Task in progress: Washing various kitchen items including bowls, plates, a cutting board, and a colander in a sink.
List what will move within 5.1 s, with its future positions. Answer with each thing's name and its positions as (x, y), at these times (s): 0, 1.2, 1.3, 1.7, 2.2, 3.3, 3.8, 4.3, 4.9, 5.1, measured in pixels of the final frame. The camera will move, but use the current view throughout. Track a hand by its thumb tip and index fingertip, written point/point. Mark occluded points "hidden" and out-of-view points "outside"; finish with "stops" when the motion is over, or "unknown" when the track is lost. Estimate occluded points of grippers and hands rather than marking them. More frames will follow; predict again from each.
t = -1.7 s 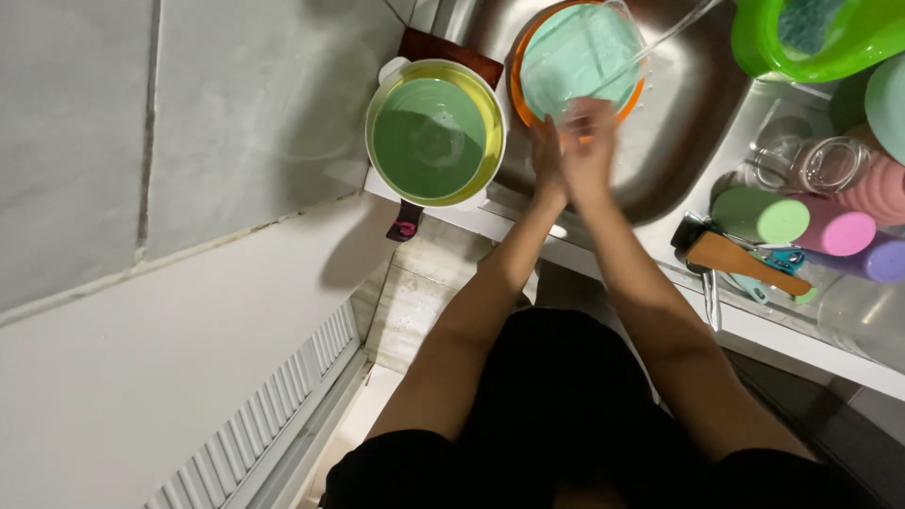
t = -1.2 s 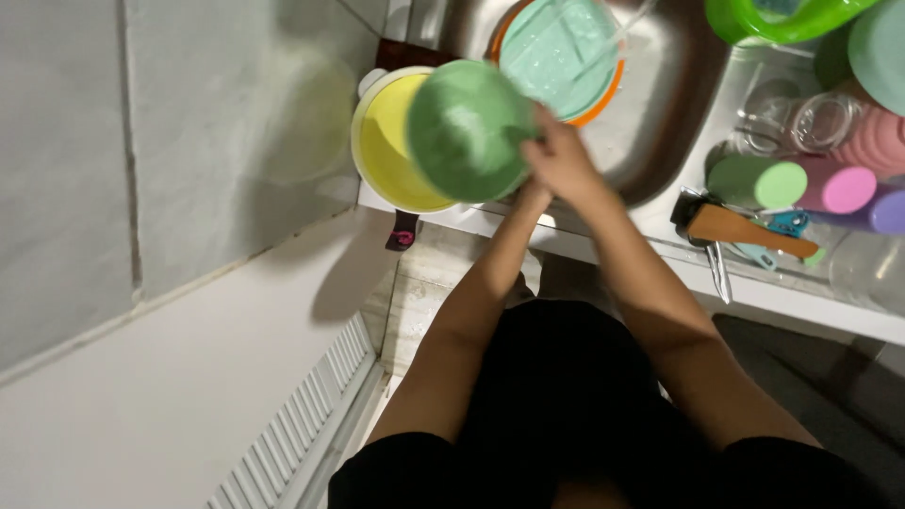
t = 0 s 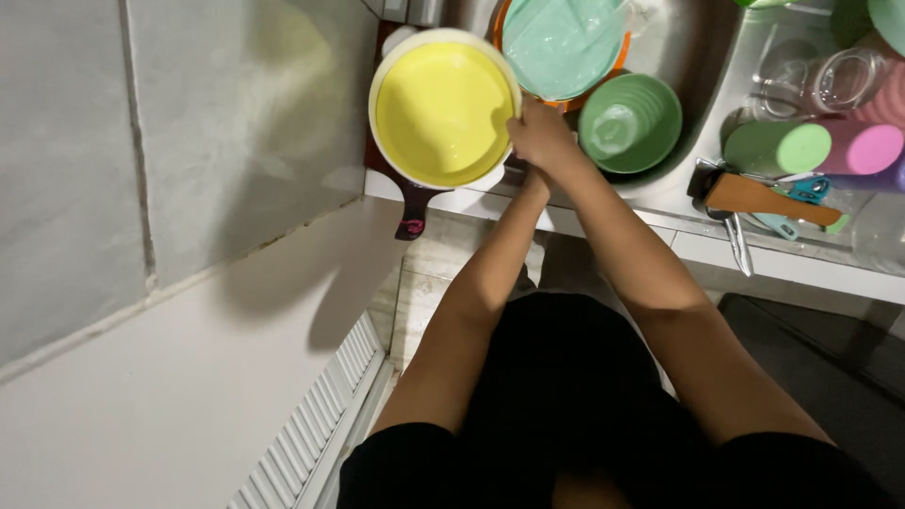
yellow plate: (444, 112) outside stops
white colander: (444, 109) outside stops
dark wooden cutting board: (403, 167) (403, 167) (434, 107) (472, 100) (595, 72) (671, 47) (594, 63) (602, 76) (602, 77) (618, 68)
left hand: (573, 139)/(558, 111) (584, 132)/(564, 101) (588, 140)/(564, 104) (583, 148)/(565, 113) (466, 148)/(489, 133) (508, 79)/(526, 75) (438, 111)/(461, 103) (464, 126)/(470, 112) (449, 114)/(439, 84) (451, 112)/(457, 99)
right hand: (512, 118)/(510, 108) (482, 89)/(484, 101) (474, 105)/(477, 115) (527, 109)/(523, 110) (642, 100)/(633, 104) (710, 74)/(711, 63) (624, 100)/(617, 101) (696, 48)/(609, 69) (668, 87)/(646, 51) (692, 89)/(675, 45)

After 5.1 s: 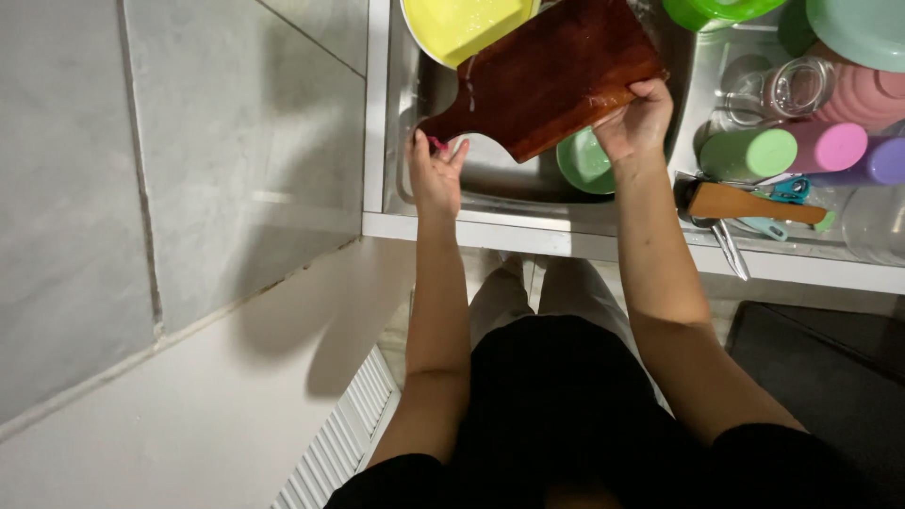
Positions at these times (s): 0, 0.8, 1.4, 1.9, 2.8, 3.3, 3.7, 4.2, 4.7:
dark wooden cutting board: (559, 73) (673, 46) (536, 68) (500, 105) hidden hidden hidden outside hidden
clear plastic container: (526, 51) (526, 51) (526, 51) (526, 51) (526, 51) (526, 51) (526, 51) (526, 51) (522, 70)
left hand: (420, 135)/(425, 122) (500, 65)/(528, 73) (485, 94)/(489, 84) (482, 137)/(474, 126) (767, 161)/(768, 90) (839, 141)/(840, 84) (825, 132)/(824, 76) (549, 143)/(525, 108) (503, 157)/(480, 119)
right hand: (639, 82)/(616, 44) (741, 73)/(756, 36) (624, 82)/(605, 56) (564, 120)/(598, 55) unknown

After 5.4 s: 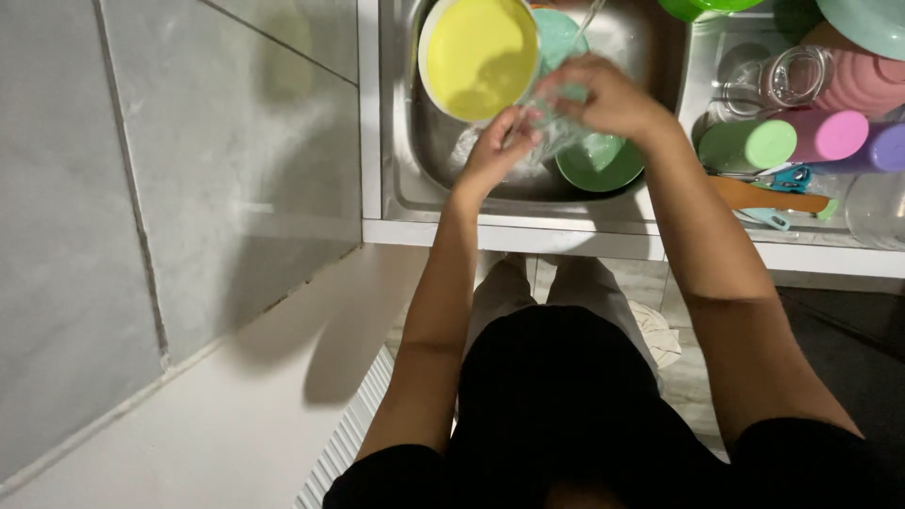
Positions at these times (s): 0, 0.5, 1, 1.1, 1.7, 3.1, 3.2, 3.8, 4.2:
clear plastic container: (554, 116) (577, 54) (534, 53) (526, 57) (527, 60) (566, 22) (547, 24) (593, 44) (558, 27)
left hand: (533, 134)/(531, 111) (566, 32)/(570, 14) (466, 74)/(479, 64) (466, 85)/(478, 75) (497, 89)/(515, 83) (517, 34)/outside (518, 34)/outside (530, 76)/(533, 64) (503, 45)/outside
right hand: (554, 105)/(543, 89) outside outside (548, 20)/(541, 15) (558, 73)/(551, 49) (632, 39)/(631, 7) (606, 42)/(597, 20) (675, 22)/outside (613, 40)/(609, 20)

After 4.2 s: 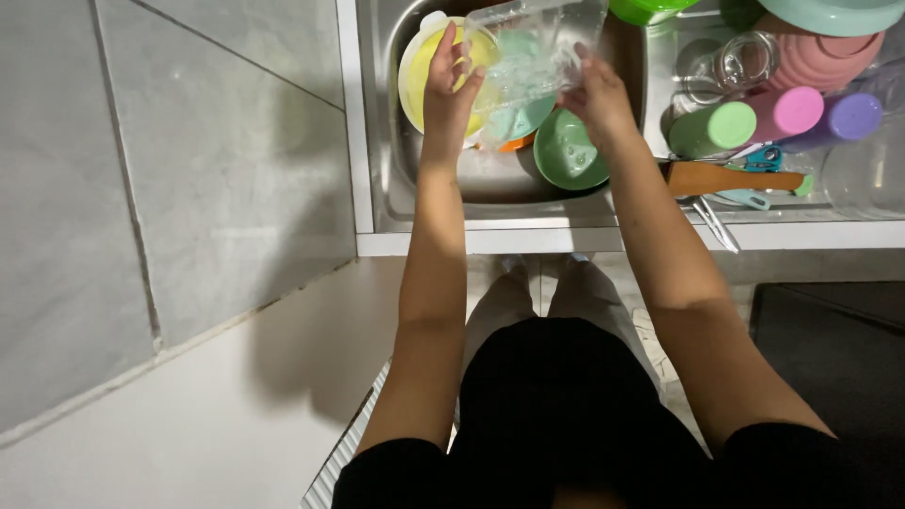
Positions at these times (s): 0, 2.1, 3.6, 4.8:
green ribbed bowl: (573, 147) (573, 147) (549, 54) (520, 59)
clear plastic container: (532, 52) outside outside outside
left hand: (481, 72)/(454, 26) (801, 71)/(824, 17) (507, 103)/(492, 83) (475, 79)/(501, 65)
right hand: (584, 61)/(580, 44) outside (596, 71)/(604, 51) (529, 11)/(519, 9)

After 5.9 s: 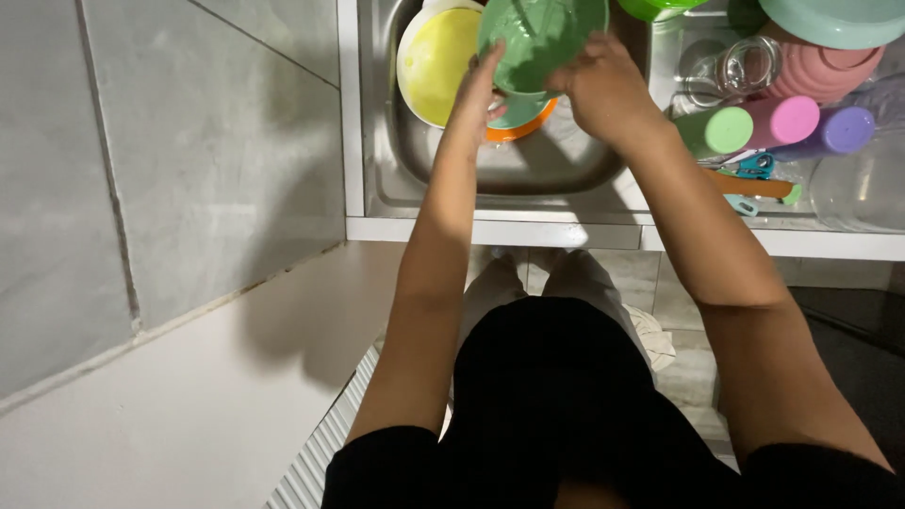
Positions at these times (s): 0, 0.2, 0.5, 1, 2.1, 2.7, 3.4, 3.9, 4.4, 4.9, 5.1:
green ribbed bowl: (542, 34) (549, 38) (537, 44) (549, 42) (506, 34) (532, 79) (802, 54) (809, 60) (829, 82) stops
left hand: (489, 42)/(494, 48) (507, 57)/(496, 44) (503, 59)/(514, 56) (507, 60)/(523, 72) (453, 64)/(477, 45) (478, 96)/(503, 79) (641, 109)/(631, 66) (728, 135)/(722, 93) (621, 132)/(611, 90) (481, 176)/(449, 143) (454, 169)/(429, 155)
right hand: (573, 95)/(551, 85) (564, 101)/(547, 92) (563, 104)/(550, 98) (570, 102)/(564, 102) outside (550, 85)/(592, 43) (844, 67)/(885, 41) (854, 62)/(888, 41) (679, 111)/(711, 72) (478, 114)/(479, 83) (456, 157)/(450, 130)

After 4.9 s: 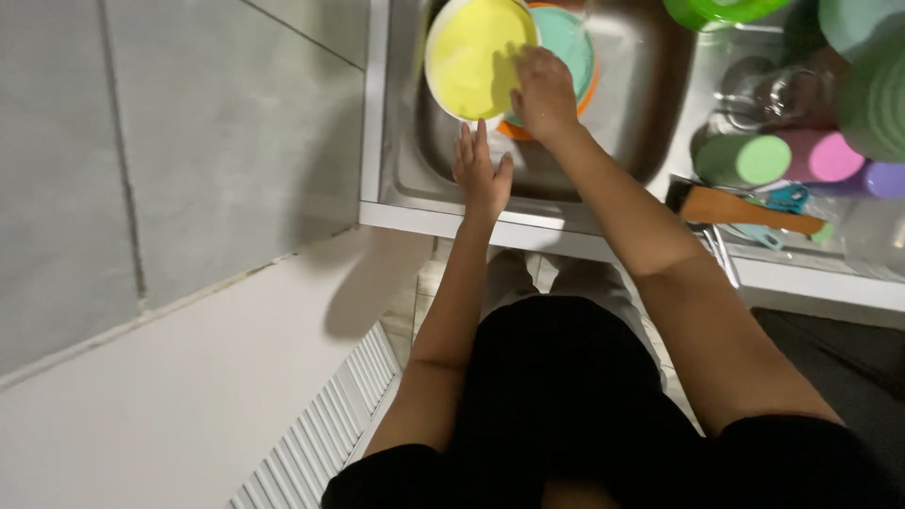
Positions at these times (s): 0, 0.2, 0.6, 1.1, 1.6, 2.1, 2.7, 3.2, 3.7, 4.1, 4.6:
yellow plate: (479, 57) (479, 57) (482, 72) (554, 103) (588, 91) (577, 29) (604, 38) (583, 57) (529, 41) (522, 32) (529, 92)
left hand: (510, 157)/(480, 119) (483, 147)/(458, 129) (455, 134)/(472, 123) (467, 110)/(483, 106) (525, 115)/(516, 93) (523, 63)/(505, 9) (577, 94)/(580, 74) (533, 75)/(541, 60) (475, 98)/(492, 83) (470, 93)/(486, 76) (471, 96)/(504, 91)
right hand: (515, 92)/(519, 58) (486, 135)/(483, 106) (481, 141)/(488, 136) (550, 156)/(544, 142) (626, 130)/(667, 92) (607, 84)/(644, 43) (641, 39)/(648, 18) outside outside (593, 13)/outside (561, 123)/(557, 99)

